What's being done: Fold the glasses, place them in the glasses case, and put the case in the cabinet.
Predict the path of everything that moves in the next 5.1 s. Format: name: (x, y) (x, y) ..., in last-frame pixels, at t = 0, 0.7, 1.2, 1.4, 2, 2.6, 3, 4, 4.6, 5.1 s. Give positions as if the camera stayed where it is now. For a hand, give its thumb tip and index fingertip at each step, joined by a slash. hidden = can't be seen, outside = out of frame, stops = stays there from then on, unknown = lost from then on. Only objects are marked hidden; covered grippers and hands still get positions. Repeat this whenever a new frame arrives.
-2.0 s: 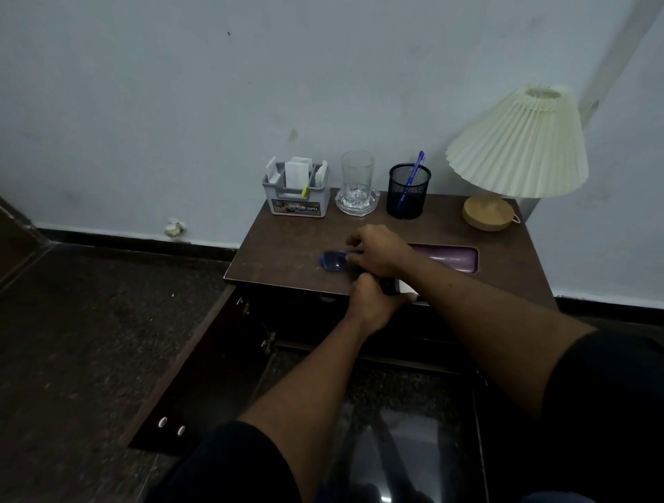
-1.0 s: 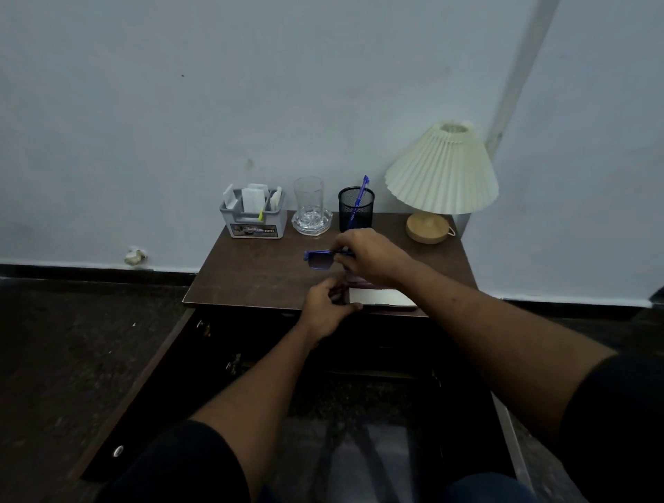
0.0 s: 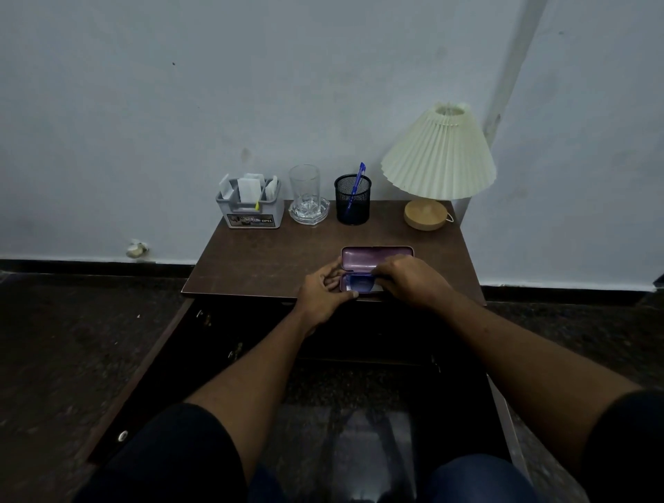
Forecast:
maroon glasses case: (377, 270) (377, 270) (381, 269) (381, 276) (379, 294) (375, 291) (378, 287) (379, 339) (378, 334) hidden
left hand: (355, 300)/(341, 264) (355, 299)/(342, 263) (359, 297)/(343, 262) (359, 299)/(340, 267) (346, 287)/(340, 283) (355, 287)/(343, 278) (352, 270)/(343, 282) (353, 345)/(342, 336) (351, 344)/(354, 347) (364, 318)/(360, 316)
right hand: (376, 276)/(371, 273) (415, 258)/(413, 262) (422, 247)/(409, 262) (419, 248)/(403, 264) (413, 279)/(408, 277) (401, 283)/(406, 279) (404, 267)/(401, 286) (410, 340)/(417, 331) (400, 339)/(404, 340) (398, 309)/(404, 312)

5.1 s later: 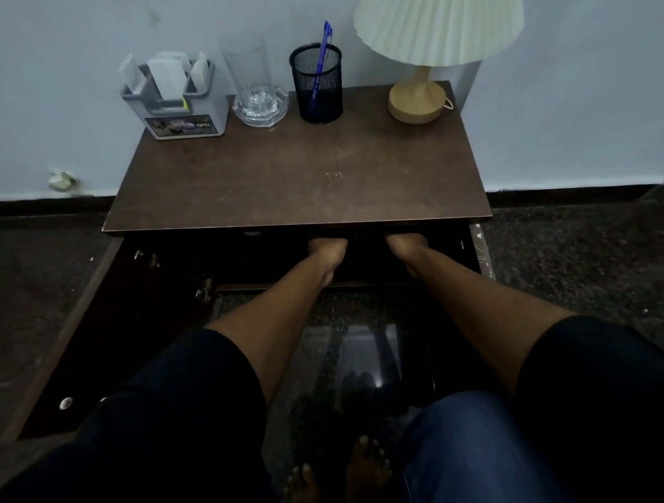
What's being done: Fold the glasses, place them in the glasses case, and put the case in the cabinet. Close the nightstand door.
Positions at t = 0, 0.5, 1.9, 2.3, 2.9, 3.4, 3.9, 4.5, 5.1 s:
dark brown cabinet door: (106, 330) (106, 330) (124, 343) (129, 342) (152, 324) (194, 302) (217, 289) (228, 273) (223, 266)
dark brown cabinet door: (477, 322) (477, 322) (493, 342) (484, 333) (449, 320) (402, 303) (391, 282) (391, 265) (392, 258)
left hand: (343, 242)/(339, 240) (346, 234)/(342, 232) (57, 365)/(52, 358) (32, 390)/(59, 402) (148, 404)/(155, 420) (221, 345)/(235, 351) (255, 295)/(267, 315) (271, 260)/(284, 271) (274, 242)/(286, 254)
right hand: (383, 228)/(390, 231) (383, 223)/(388, 220) (478, 332)/(485, 336) (541, 411)/(532, 418) (447, 428)/(440, 402) (366, 358)/(366, 360) (330, 300)/(328, 314) (321, 259)/(317, 277) (320, 245)/(313, 258)

